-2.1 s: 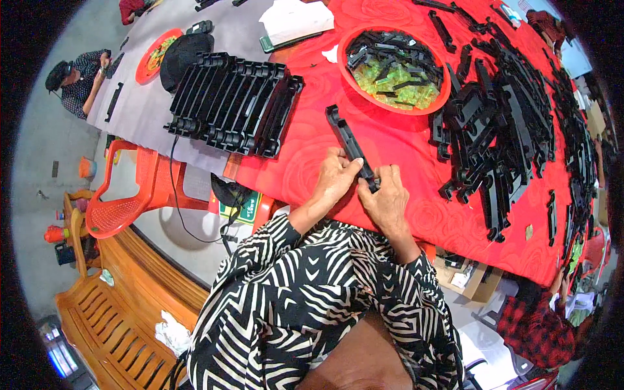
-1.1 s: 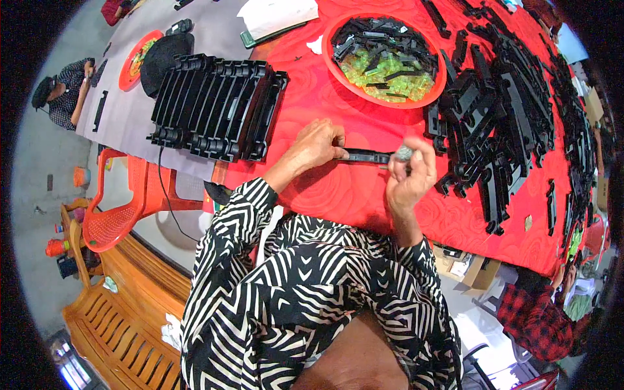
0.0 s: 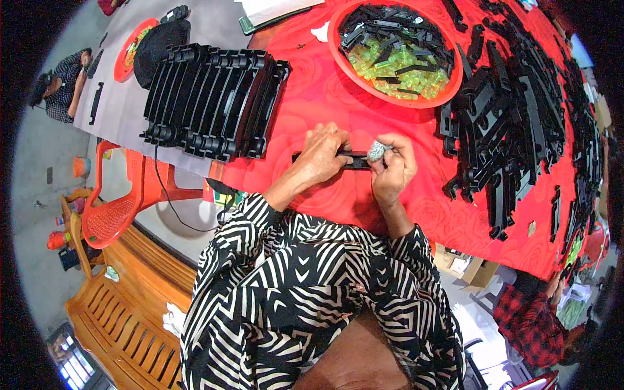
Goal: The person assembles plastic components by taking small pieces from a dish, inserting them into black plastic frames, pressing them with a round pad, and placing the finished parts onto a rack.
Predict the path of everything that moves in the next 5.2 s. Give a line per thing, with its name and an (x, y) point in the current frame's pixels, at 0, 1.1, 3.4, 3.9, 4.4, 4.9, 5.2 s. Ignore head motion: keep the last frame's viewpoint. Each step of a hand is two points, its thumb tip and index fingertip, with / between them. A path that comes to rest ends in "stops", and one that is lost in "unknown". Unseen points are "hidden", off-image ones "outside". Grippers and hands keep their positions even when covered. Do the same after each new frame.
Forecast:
long black plastic frame: (346, 160) (349, 157) (181, 94) (186, 87) hidden hidden hidden
long black plastic frame: hidden hidden hidden hidden (481, 155) (481, 155) (471, 184)
pressing tool with round grey padded handle: (376, 151) (376, 150) (369, 172) (372, 165) (464, 172) (470, 188) (473, 196)
left hand: (347, 161)/(344, 150) (351, 157)/(345, 148) (202, 96)/(195, 96) (197, 95)/(188, 96) (342, 158)/(337, 159) (352, 173)/(348, 171) (359, 178)/(355, 176)
right hand: (389, 152)/(383, 136) (390, 145)/(379, 137) (374, 168)/(363, 158) (375, 169)/(370, 150) (462, 164)/(467, 160) (462, 161)/(478, 160) (464, 193)/(474, 188)

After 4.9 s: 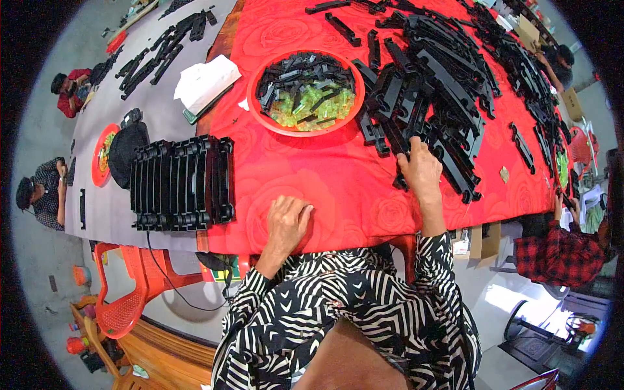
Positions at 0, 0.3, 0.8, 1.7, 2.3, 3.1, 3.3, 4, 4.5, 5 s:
long black plastic frame: (398, 142) (404, 166) (325, 180) stops
pressing tool with round grey padded handle: (417, 172) (425, 177) hidden hidden hidden (326, 216) (335, 207) (341, 177) stops
left hand: (309, 208)/(305, 207) (317, 209)/(312, 209) (296, 197)/(281, 167) (302, 194)/(293, 180) (304, 194)/(295, 179) (311, 213)/(309, 207) (308, 209)/(308, 207) (309, 197)/(305, 183) (314, 192)/(316, 180) (313, 191)/(313, 179)
right hand: (400, 154)/(414, 145) (415, 179)/(423, 170) (359, 191)/(356, 176) (345, 126)/(343, 120) (309, 111)/(306, 106) (315, 213)/(317, 208) (325, 210)/(327, 204) (335, 178)/(342, 175) (331, 176)/(339, 175) (329, 175)/(336, 174)

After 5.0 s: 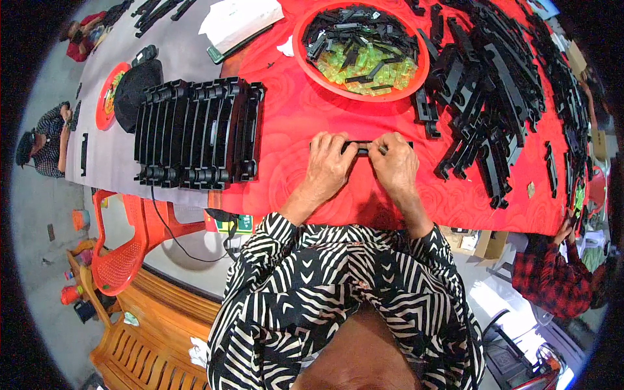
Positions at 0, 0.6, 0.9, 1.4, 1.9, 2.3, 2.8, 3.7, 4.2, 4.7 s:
pressing tool with round grey padded handle: (382, 150) (391, 149) (391, 150) (387, 152) (372, 160) (373, 160) (381, 167) (399, 133) (380, 140) (382, 137)
right hand: (372, 144)/(379, 145) (376, 143)/(384, 146) (377, 144)/(382, 147) (375, 144)/(381, 146) (366, 153)/(375, 153) (368, 152)/(375, 152) (373, 159)/(374, 147) (419, 121)/(392, 112) (393, 131)/(377, 117) (394, 128)/(375, 119)

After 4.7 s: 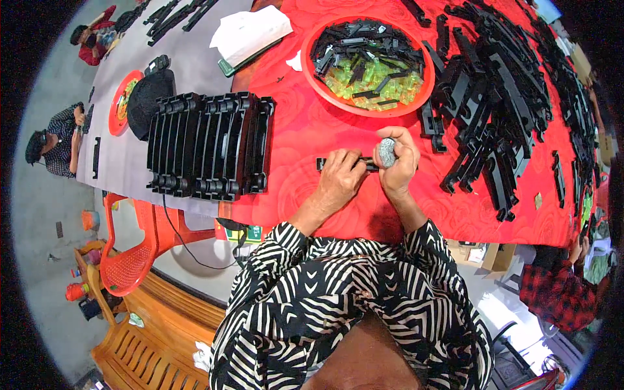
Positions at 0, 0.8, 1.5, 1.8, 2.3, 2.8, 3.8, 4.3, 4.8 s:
pressing tool with round grey padded handle: (387, 152) (404, 147) (399, 151) (400, 151) (387, 155) (404, 151) (398, 150) (403, 149) (397, 149)
right hand: (399, 144)/(381, 135) (417, 138)/(403, 127) (410, 140)/(397, 130) (412, 140)/(398, 130) (398, 145)/(381, 137) (416, 143)/(405, 131) (410, 140)/(398, 130) (413, 140)/(402, 129) (406, 139)/(394, 131)

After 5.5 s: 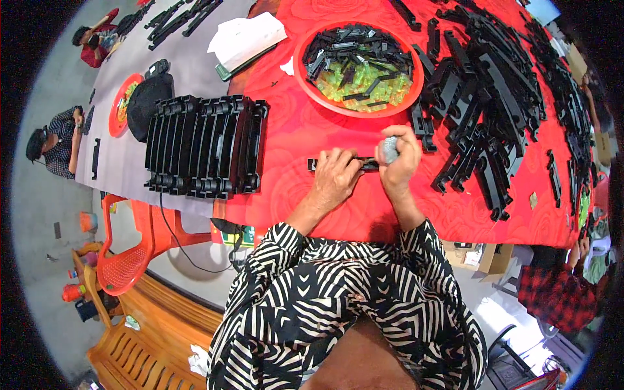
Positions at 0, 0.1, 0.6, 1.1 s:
pressing tool with round grey padded handle: (389, 150) (399, 148) (422, 156) (416, 169)
left hand: (360, 172)/(359, 164) (360, 172)/(358, 164) (359, 176)/(351, 158) (344, 154)/(341, 148)
right hand: (400, 140)/(386, 132) (411, 139)/(398, 129) (440, 142)/(426, 134) (428, 154)/(417, 145)

